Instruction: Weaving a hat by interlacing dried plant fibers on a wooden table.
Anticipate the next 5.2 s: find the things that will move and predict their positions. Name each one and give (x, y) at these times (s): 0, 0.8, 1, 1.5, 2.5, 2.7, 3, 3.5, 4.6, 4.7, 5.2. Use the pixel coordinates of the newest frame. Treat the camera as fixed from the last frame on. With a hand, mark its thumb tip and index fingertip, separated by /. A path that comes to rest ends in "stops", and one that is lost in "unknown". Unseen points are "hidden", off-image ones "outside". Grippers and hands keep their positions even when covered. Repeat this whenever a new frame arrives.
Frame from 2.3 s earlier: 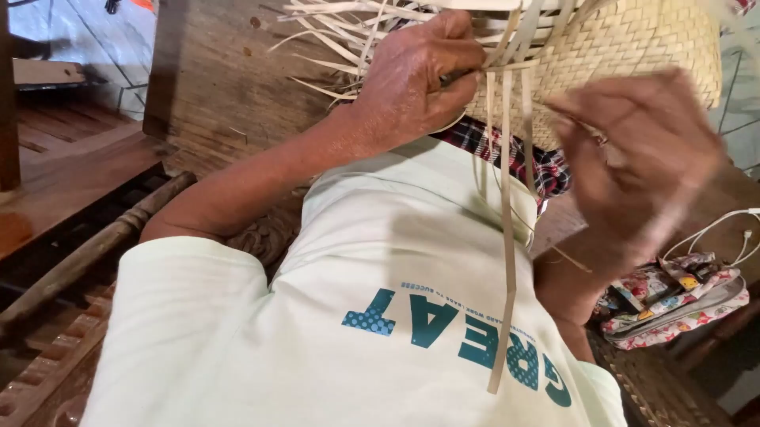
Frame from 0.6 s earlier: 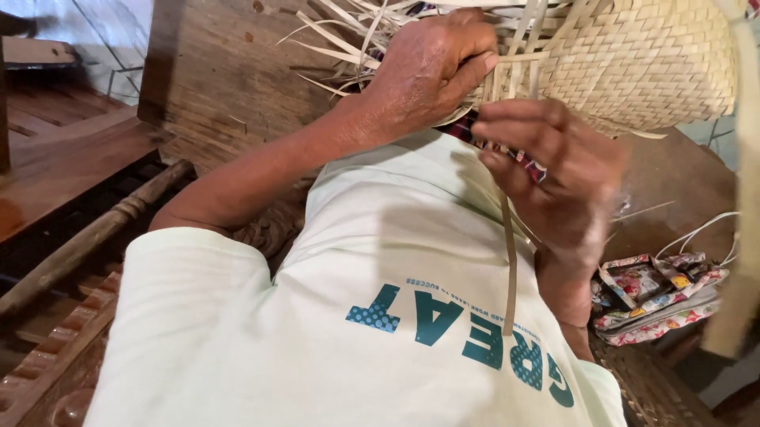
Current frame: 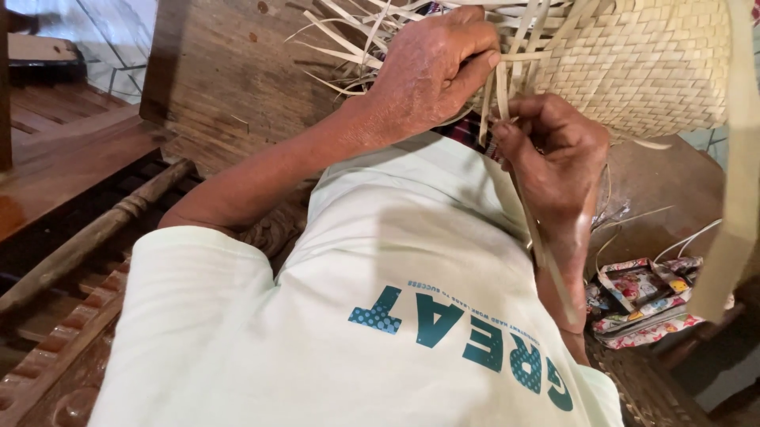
partly woven straw hat with loose fiber strips: (568, 59) (570, 61) (571, 61) (577, 56) (587, 54) (586, 54) (586, 53) (581, 58) (589, 53) stops
left hand: (495, 51)/(466, 71) (486, 52)/(473, 67) (480, 49)/(474, 56) (502, 56)/(484, 59) (512, 54)/(490, 60) (509, 48)/(489, 58) (502, 60)/(481, 57) (506, 57)/(481, 62) (530, 33)/(471, 45) (527, 40)/(477, 51) (518, 45)/(496, 50)
right hand: (505, 121)/(501, 125) (581, 6)/(539, 26) (637, 20)/(634, 16) (524, 40)/(533, 45) (516, 84)/(528, 85) (515, 78)/(517, 90) (530, 108)/(520, 107) outside (511, 135)/(504, 123) (550, 117)/(537, 125) (535, 113)/(525, 113)

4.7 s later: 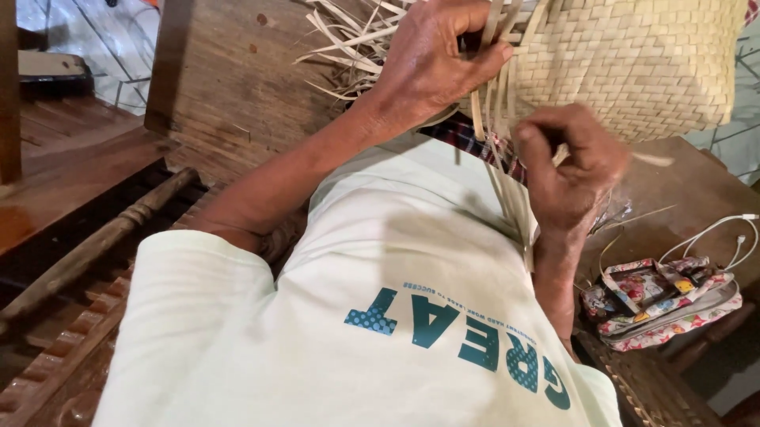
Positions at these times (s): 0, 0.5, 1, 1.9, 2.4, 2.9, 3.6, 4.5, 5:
left hand: (510, 46)/(462, 58) (502, 51)/(481, 57) (503, 61)/(520, 31) (522, 35)/(496, 41) (523, 61)/(492, 24) (552, 91)/(492, 55) (546, 69)/(530, 48) (479, 61)/(470, 52) (452, 43)/(444, 54)
right hand: (535, 120)/(524, 128) (521, 117)/(511, 116) (685, 26)/(641, 12) (518, 95)/(518, 109) (731, 204)/(759, 146) (537, 71)/(528, 65) unknown

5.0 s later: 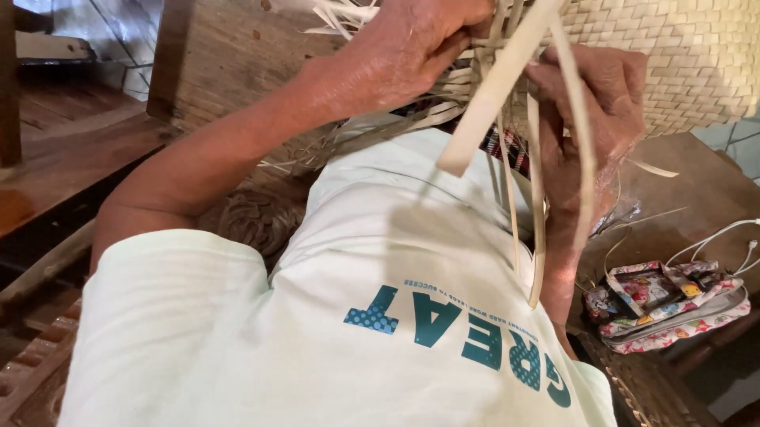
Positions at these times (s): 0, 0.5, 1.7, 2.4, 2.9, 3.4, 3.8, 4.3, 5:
partly woven straw hat with loose fiber strips: (582, 50) (593, 50) (580, 68) (565, 56) (566, 58) (567, 58) (563, 54) (556, 55) (565, 51)
left hand: (464, 33)/(456, 45) (508, 47)/(472, 62) (475, 43)/(468, 53) (471, 60)/(476, 61) (467, 56)/(472, 57) (481, 49)/(466, 66) (476, 47)/(469, 57) (476, 48)/(464, 56) (470, 41)/(463, 53)
right hand: (520, 68)/(532, 52) (550, 111)/(535, 86) (723, 200)/(731, 182) (490, 64)/(505, 24) (462, 103)/(468, 95) (493, 106)/(501, 88) (486, 87)/(491, 92) (526, 17)/(502, 11) (508, 69)/(514, 61)

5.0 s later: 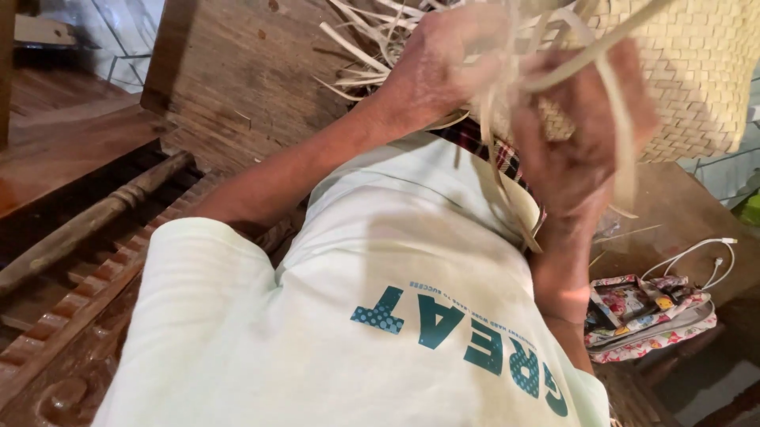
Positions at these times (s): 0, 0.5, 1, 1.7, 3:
partly woven straw hat with loose fiber strips: (584, 69) (590, 70) (595, 64) (586, 35) (589, 76)
left hand: (493, 52)/(486, 64) (523, 49)/(489, 65) (516, 52)/(493, 54) (501, 79)/(516, 35) (527, 63)/(535, 60)
right hand: (528, 82)/(536, 74) (513, 105)/(524, 104) (525, 92)/(522, 100) (650, 47)/(648, 35) (546, 97)/(540, 107)

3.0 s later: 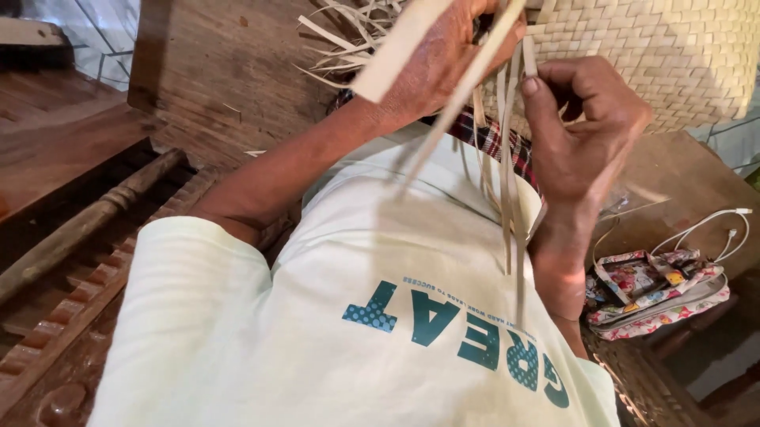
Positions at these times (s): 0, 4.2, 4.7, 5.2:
partly woven straw hat with loose fiber strips: (582, 47) (674, 53) (654, 54) (625, 52)
right hand: (536, 74)/(530, 85) (570, 109)/(588, 98) (541, 114)/(539, 108) (618, 95)/(615, 107)

